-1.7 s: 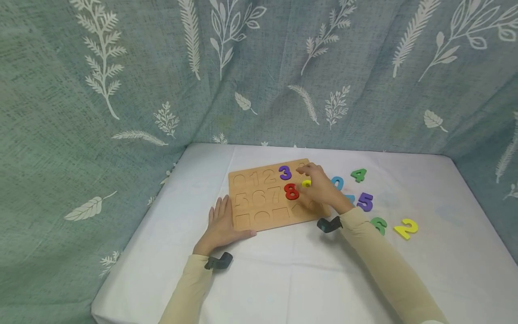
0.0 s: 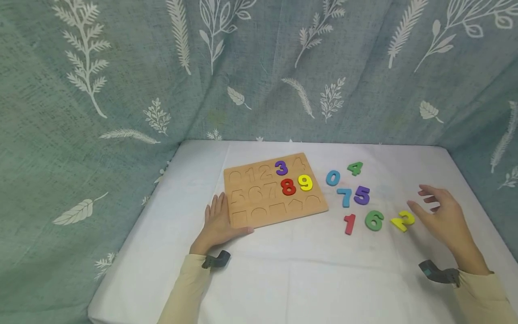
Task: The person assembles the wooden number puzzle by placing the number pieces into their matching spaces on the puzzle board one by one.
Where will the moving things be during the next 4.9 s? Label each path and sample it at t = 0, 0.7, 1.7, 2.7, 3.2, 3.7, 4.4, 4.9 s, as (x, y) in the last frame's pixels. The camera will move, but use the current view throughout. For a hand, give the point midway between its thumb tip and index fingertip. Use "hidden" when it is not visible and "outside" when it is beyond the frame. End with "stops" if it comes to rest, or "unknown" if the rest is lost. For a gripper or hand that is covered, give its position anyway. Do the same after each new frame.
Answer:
yellow number 2 piece: (403, 221) (403, 221) (404, 218) (389, 206) (362, 190) (345, 179) (322, 167) (305, 160)
right hand: (403, 195) (400, 218) (395, 220) (378, 207) (352, 193) (335, 182) (312, 170) (295, 163)

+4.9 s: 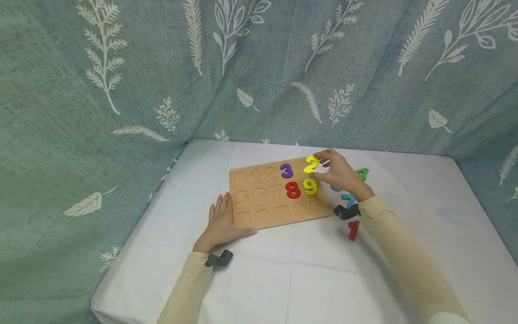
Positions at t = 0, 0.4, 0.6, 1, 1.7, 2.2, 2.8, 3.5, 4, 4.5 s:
yellow number 2 piece: (312, 164) (298, 164) (292, 164) (283, 163) (273, 168) (270, 171) stops
right hand: (301, 166) (288, 165) (282, 163) (273, 163) (263, 168) (260, 173) (259, 175) (260, 174) (272, 157) (307, 156)

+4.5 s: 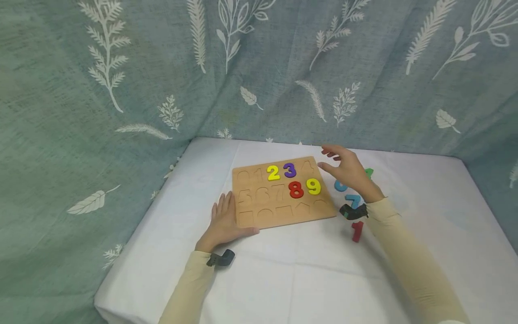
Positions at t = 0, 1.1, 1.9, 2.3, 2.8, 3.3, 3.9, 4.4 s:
blue number 7 piece: (354, 201) (354, 201) (355, 202) (354, 202) (354, 201) (352, 199) (345, 192) (330, 186)
right hand: (310, 156) (348, 194) (344, 203) (344, 204) (343, 204) (340, 201) (333, 195) (320, 187)

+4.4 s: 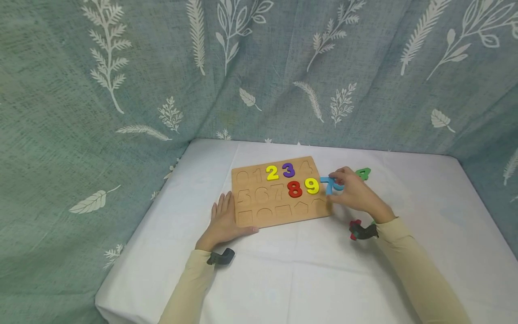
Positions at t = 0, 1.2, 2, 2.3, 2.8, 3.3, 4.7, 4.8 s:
blue number 7 piece: (328, 184) (289, 181) (279, 186) (278, 188) stops
right hand: (318, 187) (279, 183) (269, 188) (268, 189) (268, 191) (267, 192) (273, 175) (275, 174)

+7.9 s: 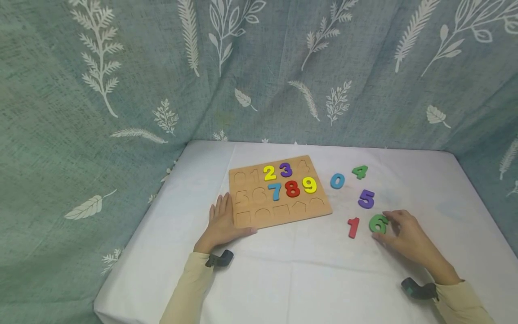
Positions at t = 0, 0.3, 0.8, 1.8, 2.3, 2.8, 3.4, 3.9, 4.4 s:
green number 6 piece: (379, 224) (378, 224) (377, 225) (365, 211) (347, 199) (324, 188) (299, 182) (286, 180) (272, 183)
right hand: (367, 226) (367, 226) (365, 226) (353, 212) (336, 200) (313, 189) (289, 182) (274, 181) (260, 184)

